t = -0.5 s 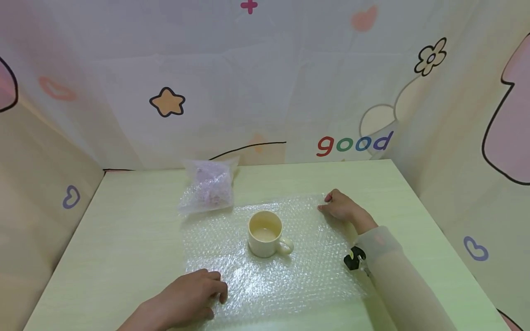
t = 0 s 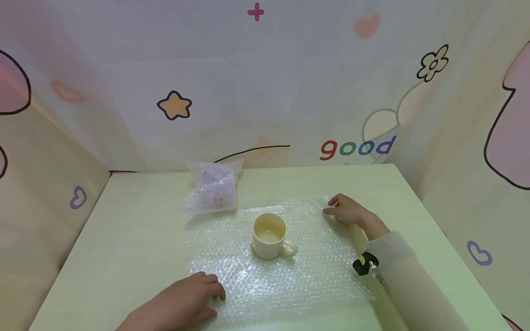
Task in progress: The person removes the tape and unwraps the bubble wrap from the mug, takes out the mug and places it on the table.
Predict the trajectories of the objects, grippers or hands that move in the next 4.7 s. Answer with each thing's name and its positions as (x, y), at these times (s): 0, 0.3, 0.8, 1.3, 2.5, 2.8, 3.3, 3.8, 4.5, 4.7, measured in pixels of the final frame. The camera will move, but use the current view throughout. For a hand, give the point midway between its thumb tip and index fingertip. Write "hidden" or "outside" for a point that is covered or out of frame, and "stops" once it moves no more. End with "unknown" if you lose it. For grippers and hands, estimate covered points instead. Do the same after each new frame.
left hand: (226, 299) (219, 282) (214, 262) (212, 243) (201, 198) (222, 203) (255, 221) (267, 230) stops
right hand: (325, 206) (323, 205) (316, 202) (308, 200) (279, 196) (275, 202) (276, 212) (275, 230) stops

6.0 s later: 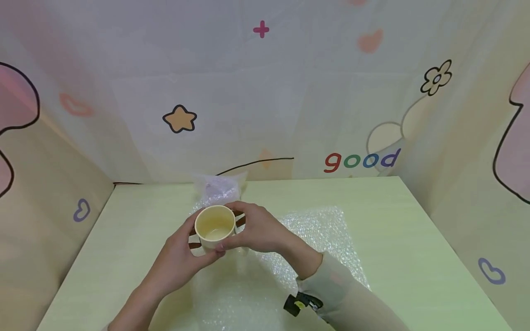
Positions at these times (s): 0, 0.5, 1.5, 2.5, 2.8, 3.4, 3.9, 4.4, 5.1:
cream yellow mug: (216, 228) (184, 227) (148, 217) (140, 205) stops
left hand: (225, 225) (195, 224) (153, 219) (149, 205) (149, 202) (148, 199) (136, 203) (126, 188) (168, 184)
right hand: (223, 225) (194, 224) (161, 214) (151, 208) (154, 204) (151, 208) (151, 208) (153, 206) (183, 197)

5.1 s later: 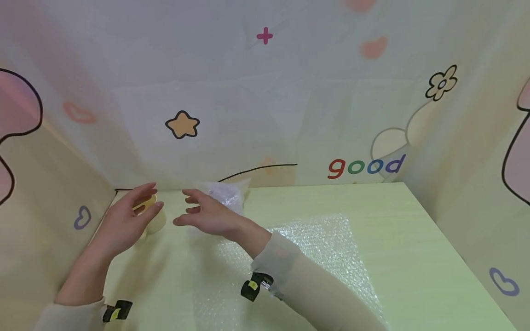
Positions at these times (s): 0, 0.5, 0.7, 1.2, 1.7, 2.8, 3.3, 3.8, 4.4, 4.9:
purple mug: (226, 198) (226, 198) (226, 198) (226, 198) (221, 202) (221, 191) (237, 201) (256, 209) (269, 216) (276, 227)
bubble wrap sheet: (227, 196) (227, 196) (227, 196) (227, 196) (219, 201) (217, 191) (234, 204) (257, 214) (271, 225) (277, 238)
left hand: (170, 190) (196, 193) (200, 193) (209, 195) (215, 196) (216, 190) (227, 202) (241, 216) (252, 239) (233, 235)
right hand: (185, 203) (213, 192) (226, 186) (246, 186) (238, 192) (237, 189) (246, 194) (248, 206) (264, 210) (269, 219)

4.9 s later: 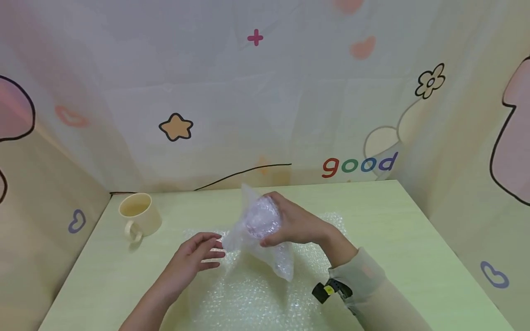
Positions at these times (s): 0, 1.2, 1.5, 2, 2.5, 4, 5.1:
purple mug: (262, 223) (272, 242) (273, 251) (275, 252) (279, 248) (293, 235) (295, 240)
bubble wrap sheet: (258, 232) (272, 252) (272, 259) (271, 260) (273, 259) (289, 264) (291, 262)
left hand: (228, 235) (260, 239) (264, 249) (260, 255) (254, 248) (285, 237) (282, 235)
right hand: (263, 218) (273, 238) (276, 246) (274, 245) (283, 238) (289, 236) (288, 235)

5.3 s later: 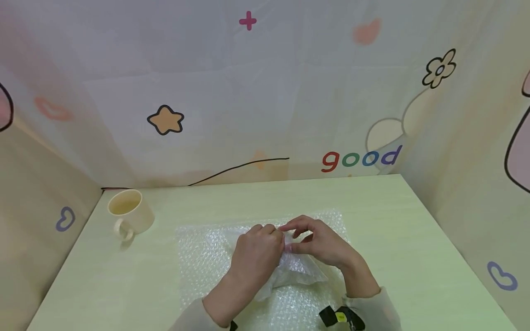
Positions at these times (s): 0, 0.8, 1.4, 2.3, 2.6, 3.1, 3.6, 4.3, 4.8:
purple mug: (288, 252) (288, 252) (288, 252) (288, 252) (271, 253) (261, 254) (255, 256) (262, 258) (260, 270)
bubble wrap sheet: (287, 264) (287, 264) (287, 265) (271, 265) (263, 266) (246, 270) (245, 267) (246, 255) (248, 259)
left hand: (279, 235) (280, 234) (280, 234) (259, 229) (233, 239) (210, 257) (215, 264) (204, 239) (207, 231)
right hand: (284, 234) (284, 234) (285, 234) (285, 233) (283, 231) (274, 242) (273, 243) (281, 242) (277, 252)

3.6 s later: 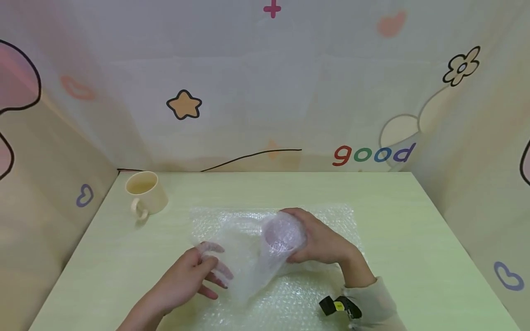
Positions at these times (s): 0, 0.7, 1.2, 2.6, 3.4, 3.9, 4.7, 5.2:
purple mug: (282, 236) (293, 237) (289, 248) (280, 246) (287, 250) stops
bubble wrap sheet: (257, 253) (258, 241) (259, 246) (271, 258) (281, 271) (289, 276) (295, 279) (295, 280)
left hand: (228, 248) (217, 224) (220, 216) (265, 226) (288, 236) stops
right hand: (284, 232) (292, 231) (289, 241) (289, 243) (296, 241) (308, 245) (346, 260) (361, 272)

